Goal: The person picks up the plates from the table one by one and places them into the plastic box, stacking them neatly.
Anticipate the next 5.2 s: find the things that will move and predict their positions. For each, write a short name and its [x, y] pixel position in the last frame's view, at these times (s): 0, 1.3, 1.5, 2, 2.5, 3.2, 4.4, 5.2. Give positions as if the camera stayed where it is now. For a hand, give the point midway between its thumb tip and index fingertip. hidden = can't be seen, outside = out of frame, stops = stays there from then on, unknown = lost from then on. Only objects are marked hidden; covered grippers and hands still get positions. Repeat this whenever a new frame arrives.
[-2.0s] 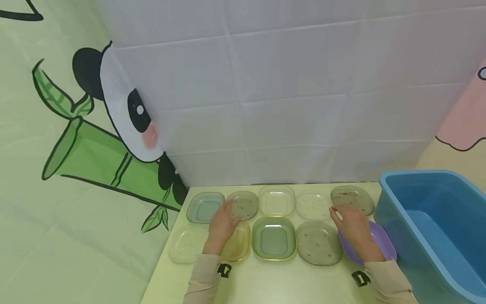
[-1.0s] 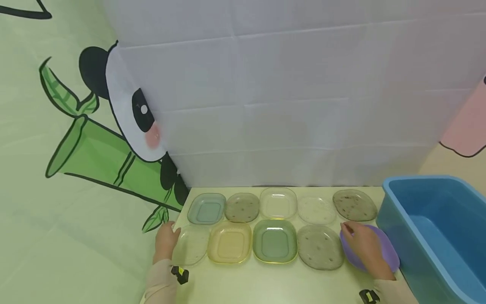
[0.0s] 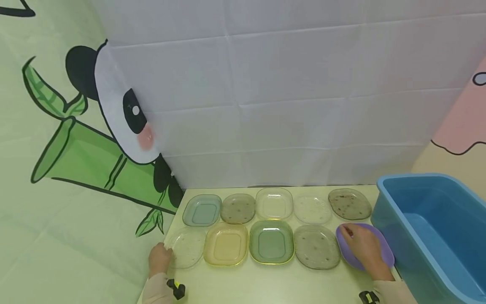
clear textured plate: [185, 247] [185, 247] [185, 247] [185, 247] [185, 247] [184, 245] [221, 229] [264, 219]
left hand: [161, 248] [158, 256] [158, 256] [158, 254] [156, 254] [156, 256] [195, 236] [239, 226]
right hand: [333, 227] [331, 231] [331, 232] [331, 236] [332, 236] [333, 240] stops

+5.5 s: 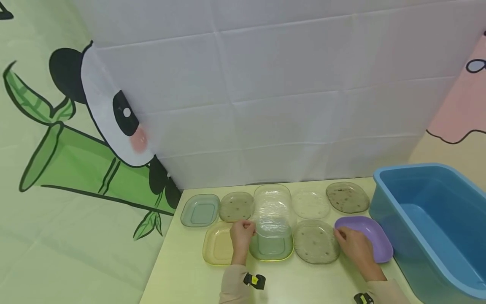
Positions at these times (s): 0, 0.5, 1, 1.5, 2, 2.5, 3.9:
clear textured plate: [273, 215] [285, 221] [297, 221] [301, 221] stops
left hand: [247, 224] [260, 224] [270, 226] [274, 228] stops
right hand: [329, 234] [329, 232] [330, 231] [324, 215] [319, 216] [315, 223] [320, 222]

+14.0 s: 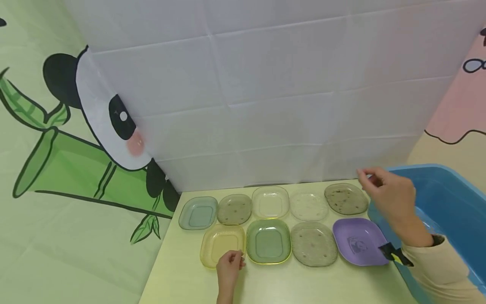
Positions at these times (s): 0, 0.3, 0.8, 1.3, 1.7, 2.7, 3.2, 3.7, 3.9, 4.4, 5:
left hand: [235, 251] [229, 250] [214, 250] [212, 246] [203, 244] [194, 251] [196, 254] [197, 254] [197, 254] [197, 254] [192, 254]
right hand: [354, 173] [329, 205] [325, 227] [327, 235] [329, 239] stops

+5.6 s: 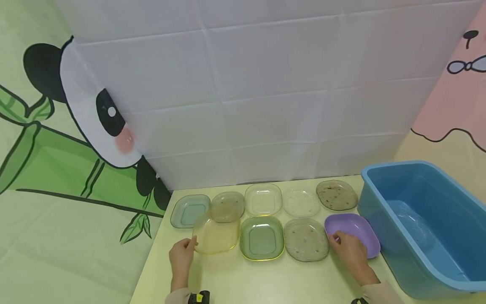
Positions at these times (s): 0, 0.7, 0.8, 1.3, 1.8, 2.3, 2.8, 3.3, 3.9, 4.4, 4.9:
yellow translucent square plate: [216, 231] [243, 221] [246, 219] [267, 215] [278, 217] [285, 220] [289, 224] [290, 225] [291, 225] stops
left hand: [189, 240] [212, 230] [215, 228] [234, 225] [244, 228] [251, 230] [254, 233] [255, 234] [256, 235] stops
right hand: [323, 237] [322, 235] [321, 235] [320, 233] [320, 230] [320, 227] [315, 220] [312, 221] stops

